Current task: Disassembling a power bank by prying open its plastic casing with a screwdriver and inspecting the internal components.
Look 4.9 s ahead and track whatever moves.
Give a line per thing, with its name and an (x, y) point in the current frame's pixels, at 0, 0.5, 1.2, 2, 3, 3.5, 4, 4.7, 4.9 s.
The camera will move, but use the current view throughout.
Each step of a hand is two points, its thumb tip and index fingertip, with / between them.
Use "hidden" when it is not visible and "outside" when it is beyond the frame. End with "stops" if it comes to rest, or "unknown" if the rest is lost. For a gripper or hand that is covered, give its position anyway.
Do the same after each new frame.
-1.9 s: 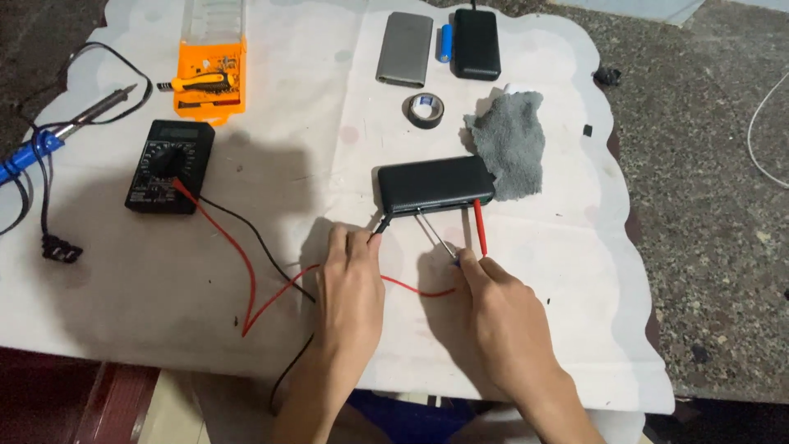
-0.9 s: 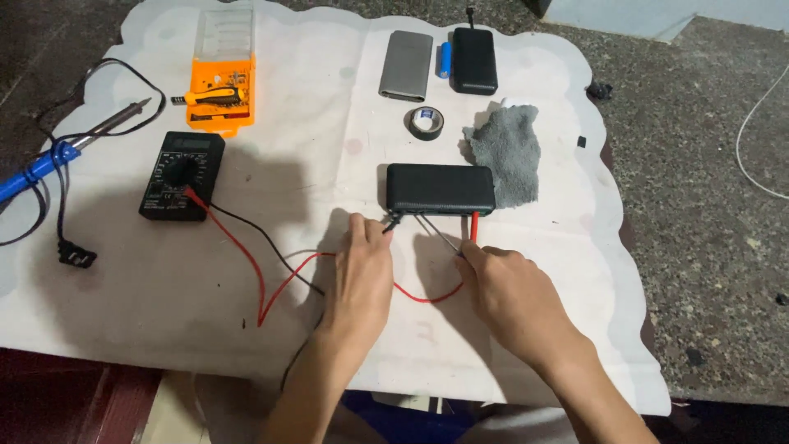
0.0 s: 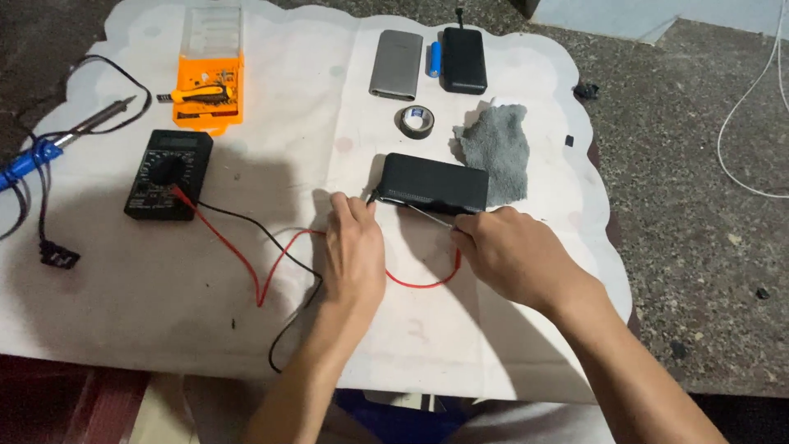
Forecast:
black power bank: (434, 184) (435, 181) (433, 185) (430, 198) (425, 214) (425, 210) (408, 208) (398, 191) (413, 188)
blue-handled screwdriver: (451, 227) (455, 223) (462, 232) (532, 285) (507, 262) (500, 227) (471, 248) (473, 171) (461, 172)
red multimeter probe: (457, 257) (465, 249) (488, 184) stops
black multimeter probe: (371, 197) (391, 202) (394, 230) (398, 262) (475, 261) (470, 241) (443, 253) (376, 190) (376, 190)
left hand: (370, 207)/(361, 214) (393, 210)/(382, 219) (376, 199)/(362, 189) (394, 246)/(385, 174) (450, 273)/(390, 231) (387, 277)/(380, 238) (431, 268)/(355, 218) (359, 219)/(366, 140) (356, 196)/(395, 135)
right hand: (464, 228)/(474, 253) (465, 227)/(476, 253) (467, 237)/(471, 254) (529, 299)/(526, 287) (496, 283)/(506, 254) (499, 253)/(495, 226) (458, 270)/(463, 251) (469, 188)/(473, 192) (444, 178)/(446, 167)

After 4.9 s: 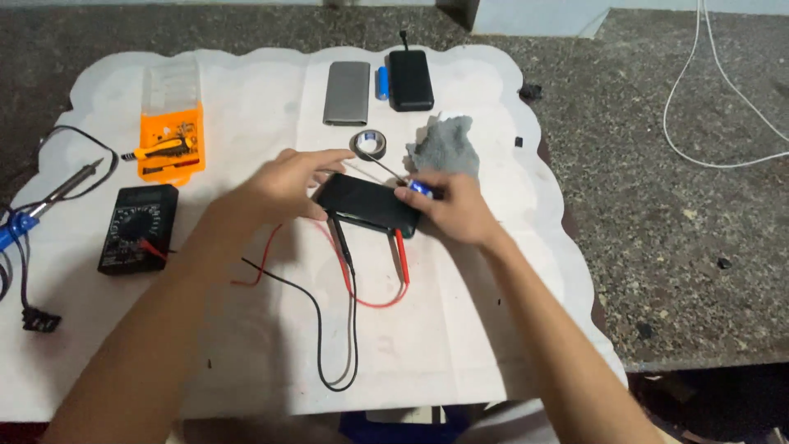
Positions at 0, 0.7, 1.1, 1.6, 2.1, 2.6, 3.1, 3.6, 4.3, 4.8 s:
black power bank: (369, 205) (380, 223) stops
blue-handled screwdriver: (411, 184) (433, 197) (395, 177) (460, 232) (449, 310) (457, 310) (457, 309) (456, 305) (477, 249) (482, 250)
red multimeter probe: (402, 254) (402, 254) (349, 253) (343, 266) stops
left hand: (315, 220)/(346, 157) (382, 278)/(356, 276) (340, 262)/(349, 250) (339, 279)/(335, 245) (393, 282)/(391, 200) (405, 308)/(399, 277) (407, 303)/(395, 266) stops
right hand: (394, 192)/(397, 181) (408, 211)/(421, 205) (345, 210)/(400, 178) (461, 223)/(451, 223) (452, 325)/(447, 300) (460, 324)/(452, 297) (458, 319)/(454, 298) (458, 317)/(454, 294) (484, 257)/(478, 239) (492, 262)/(488, 241)

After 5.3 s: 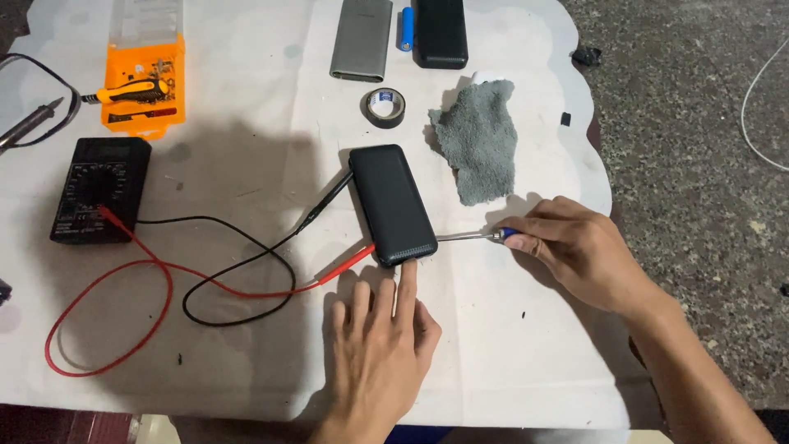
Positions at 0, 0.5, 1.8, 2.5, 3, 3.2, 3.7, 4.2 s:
black power bank: (392, 203) (384, 202) (358, 214) (359, 213) (359, 213) (360, 213) (360, 212) (359, 199)
blue-handled screwdriver: (499, 234) (501, 217) (396, 301) (424, 325) (417, 323) (417, 324) (444, 310) (470, 217)
left hand: (420, 308)/(409, 260) (416, 306)/(402, 256) (359, 310)/(342, 279) (354, 307)/(331, 275) (354, 304)/(330, 274) (354, 304)/(331, 275) (351, 291)/(324, 267) (346, 258)/(293, 230)
right hand: (514, 245)/(499, 225) (507, 227)/(504, 213) (433, 332)/(427, 333) (425, 343)/(426, 306) (418, 341)/(420, 304) (416, 335)/(414, 309) (440, 321)/(445, 323) (460, 227)/(464, 209)

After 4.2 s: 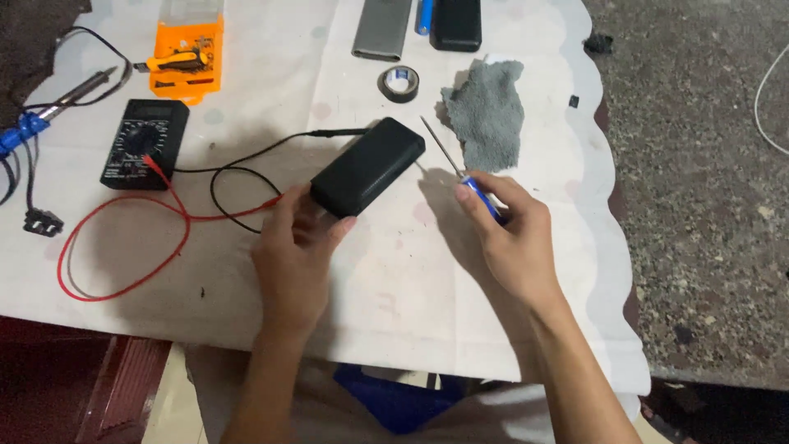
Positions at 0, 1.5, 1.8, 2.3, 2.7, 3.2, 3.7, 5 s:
black power bank: (367, 166) (359, 174) (360, 176) (359, 174) (360, 173) (347, 180) (354, 170) (357, 168)
blue-handled screwdriver: (467, 181) (418, 253) (416, 256) (418, 245) (393, 204) (399, 231) (404, 255) (416, 238)
left hand: (351, 215)/(305, 189) (341, 233)/(293, 183) (352, 232)/(296, 181) (347, 227)/(300, 179) (346, 224)/(300, 178) (345, 221)/(305, 179) (348, 221)/(300, 178) (341, 220)/(304, 184)
right hand: (457, 189)/(463, 175) (413, 268)/(418, 246) (412, 272)/(416, 247) (415, 260)/(419, 235) (394, 203)/(436, 224) (406, 178)/(414, 186) (403, 270)/(408, 247) (415, 248)/(409, 253)

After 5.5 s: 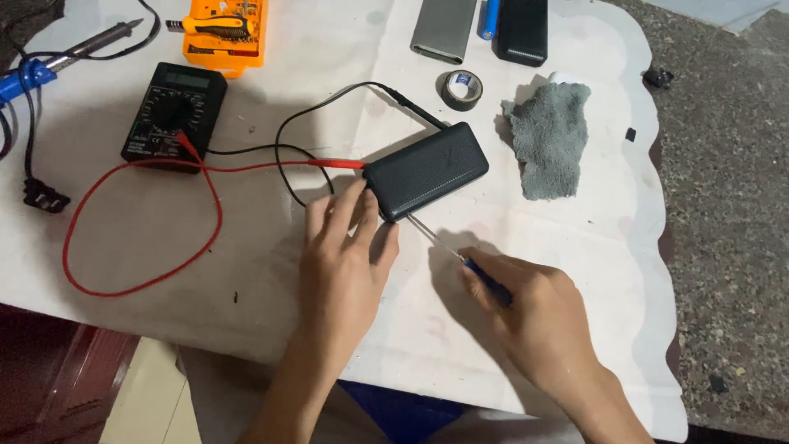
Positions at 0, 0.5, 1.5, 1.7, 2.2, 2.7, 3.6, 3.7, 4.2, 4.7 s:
black power bank: (425, 170) (424, 169) (426, 167) (424, 167) (420, 155) (418, 148) (395, 136) stops
blue-handled screwdriver: (466, 260) (452, 256) (445, 219) (451, 264) (437, 263) (471, 222) (465, 219) (464, 228) (462, 238) (448, 225)
left hand: (394, 223)/(373, 196) (396, 226)/(373, 191) (393, 225)/(375, 192) (398, 226)/(373, 191) (396, 230)/(379, 194) (390, 227)/(387, 194) stops
right hand: (466, 274)/(463, 261) (450, 272)/(468, 275) (459, 222)/(474, 239) (439, 270)/(455, 279) (439, 294)/(440, 257) (488, 237)/(471, 220) (478, 229)/(466, 219) (477, 241)/(467, 233) (467, 247)/(464, 243) (435, 232)/(444, 225)

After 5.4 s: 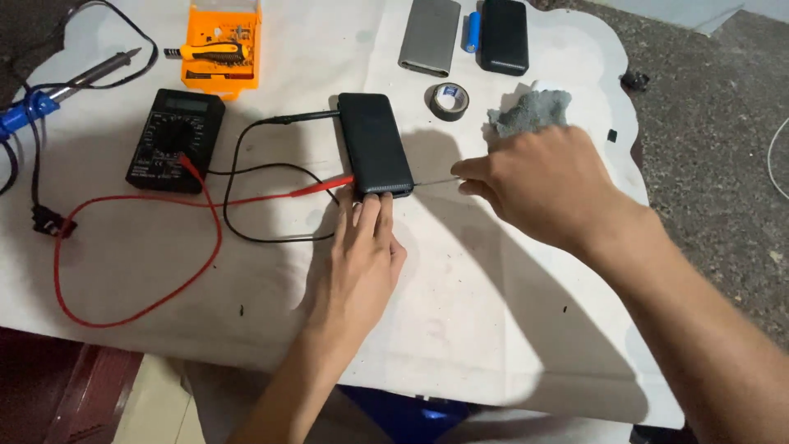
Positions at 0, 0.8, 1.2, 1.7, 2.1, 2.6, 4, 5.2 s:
black power bank: (375, 144) (376, 149) (375, 146) (391, 150) (393, 148) (495, 182) (521, 245) (512, 246)
black power bank cover: hidden (322, 73) (283, 169) (283, 169) (305, 161) (302, 164) (423, 142) (454, 195)
blue-handled screwdriver: (459, 180) (436, 166) (452, 180) (484, 184) (443, 176) (554, 193) (612, 174) (604, 170)
left hand: (383, 236)/(384, 201) (382, 235)/(384, 200) (384, 235)/(386, 200) (408, 253)/(436, 219) (292, 194)/(265, 146) (303, 191)/(282, 169) (526, 319)/(485, 257) (462, 252)/(415, 209)
right hand: (459, 187)/(464, 182) (438, 167)/(444, 160) (445, 188)/(447, 187) (461, 190)/(468, 180) (398, 220)/(445, 140) (514, 230)/(544, 166) (592, 179)/(582, 168) (589, 182)/(579, 164)

